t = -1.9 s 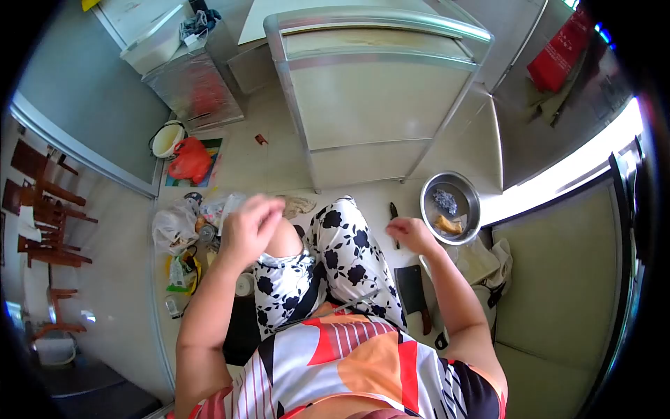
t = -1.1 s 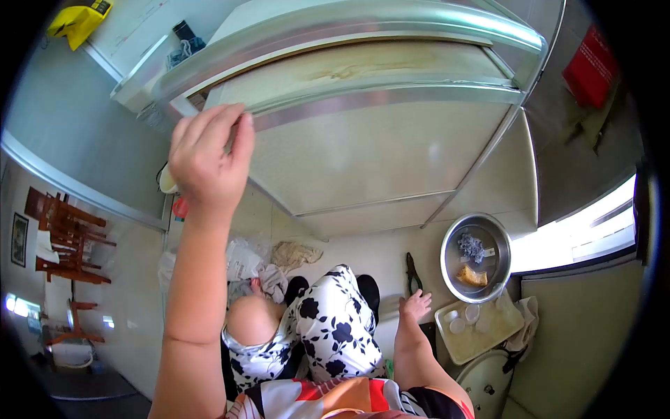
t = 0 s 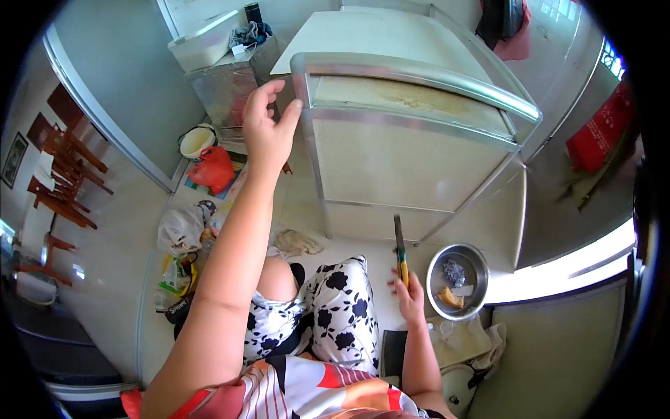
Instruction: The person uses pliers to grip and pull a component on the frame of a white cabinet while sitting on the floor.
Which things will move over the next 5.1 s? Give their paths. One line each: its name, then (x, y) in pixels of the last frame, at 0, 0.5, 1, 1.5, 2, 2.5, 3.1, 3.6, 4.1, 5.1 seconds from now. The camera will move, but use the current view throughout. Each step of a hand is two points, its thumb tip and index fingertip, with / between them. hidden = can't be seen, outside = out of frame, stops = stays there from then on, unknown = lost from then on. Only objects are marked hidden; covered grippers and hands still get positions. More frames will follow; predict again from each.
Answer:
pliers with green and yellow handles: (401, 253) (374, 155) (387, 156) (399, 161) (381, 174) (368, 206) (415, 120) (402, 112) (395, 108) (387, 106)
left hand: (295, 103)/(282, 87) (327, 99)/(326, 85) (329, 100)/(327, 89) (325, 102)/(325, 90) (320, 105)/(317, 81) (374, 208)/(391, 196) (406, 110)/(421, 110) (392, 107)/(408, 105) (381, 99)/(410, 95) (369, 96)/(398, 84)
right hand: (398, 279)/(396, 273) (377, 188)/(375, 195) (386, 193)/(379, 194) (392, 204)/(400, 197) (413, 248)/(397, 226) (381, 265)/(374, 240) (455, 161)/(432, 129) (446, 149)/(422, 119) (436, 126)/(414, 104) (432, 122)/(412, 104)

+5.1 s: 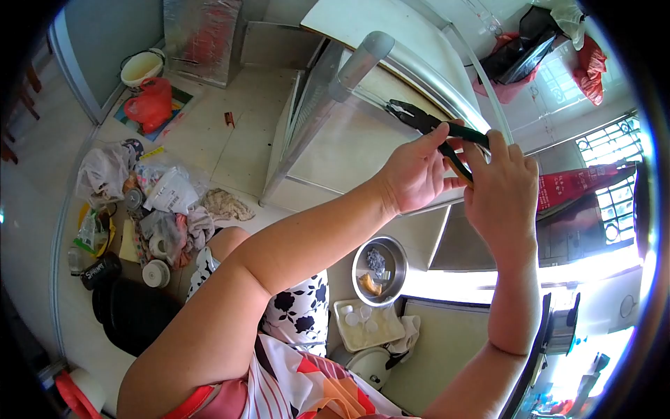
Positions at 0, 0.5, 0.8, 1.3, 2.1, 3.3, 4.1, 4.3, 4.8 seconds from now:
pliers with green and yellow handles: (435, 130) (434, 153) (418, 168) (381, 169) (426, 184) (446, 136) (428, 145) (426, 146) (441, 160)
left hand: (439, 122)/(466, 125) (421, 137)/(440, 146) (371, 132)/(376, 128) (356, 106)/(370, 92) (363, 103)/(374, 92) (366, 101)/(376, 93) (362, 108)/(373, 98) (366, 108)/(378, 95) (360, 113)/(368, 104)
right hand: (480, 174)/(474, 152) (459, 204)/(445, 190) (438, 213)/(407, 201) (387, 220)/(381, 198) (416, 226)/(427, 196) (472, 171)/(468, 157) (442, 189)/(446, 188) (439, 193)/(446, 194) (431, 202)/(437, 195)

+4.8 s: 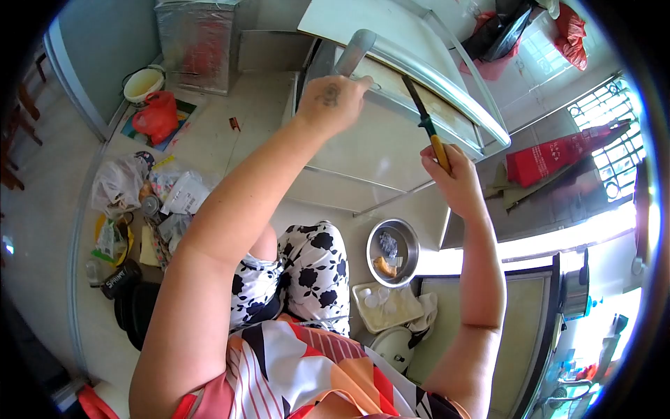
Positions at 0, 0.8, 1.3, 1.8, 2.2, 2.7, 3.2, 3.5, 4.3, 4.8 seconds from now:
pliers with green and yellow handles: (428, 126) (409, 126) (423, 120) (408, 127) (416, 121) (409, 125) (417, 127) (408, 154) (412, 123) (405, 124)
left hand: (356, 95)/(361, 88) (353, 97)/(363, 85) (352, 96)/(363, 85) (366, 93)/(369, 85) (363, 96)/(365, 87) (362, 95)/(363, 88) (362, 97)/(368, 87) (339, 104)/(349, 83) (347, 102)/(363, 85) (346, 106)/(360, 86)
right hand: (424, 161)/(430, 156) (402, 158)/(414, 168) (421, 144)/(427, 154) (408, 147)/(413, 159) (413, 147)/(415, 159) (408, 145)/(411, 158) (416, 152)/(420, 159) (409, 179)/(409, 174) (422, 139)/(419, 120) (409, 141)/(407, 129)

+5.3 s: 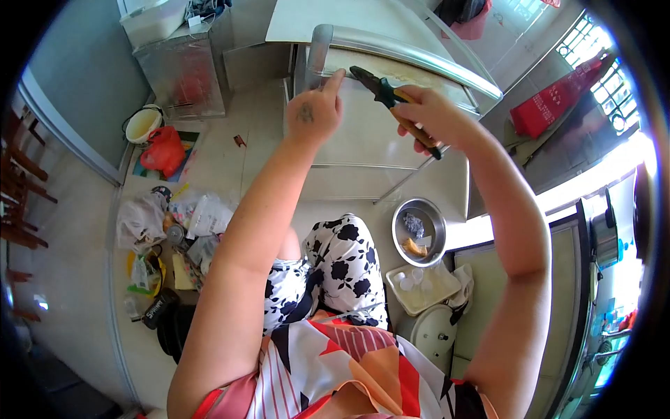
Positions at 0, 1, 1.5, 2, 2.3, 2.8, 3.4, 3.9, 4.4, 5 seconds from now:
pliers with green and yellow handles: (388, 97) (446, 184) (509, 167) (528, 141) (528, 138) (409, 239) (376, 267) (368, 278) (367, 267) (369, 254)
left hand: (333, 93)/(345, 71) (357, 91)/(366, 65) (349, 97)/(356, 74) (418, 120)/(425, 89) (419, 122)/(427, 89) (363, 144)/(375, 116) (254, 247)/(250, 235) (339, 75)/(326, 60) (326, 70)/(317, 59) (320, 73)/(312, 63)
right hand: (400, 109)/(398, 114) (435, 201)/(432, 189) (473, 170)/(475, 155) (482, 136)/(479, 121) (479, 136)/(476, 122) (401, 252)/(404, 247) (374, 277)/(379, 268) (365, 285)/(371, 279) (360, 273)/(368, 268) (365, 258)/(370, 250)

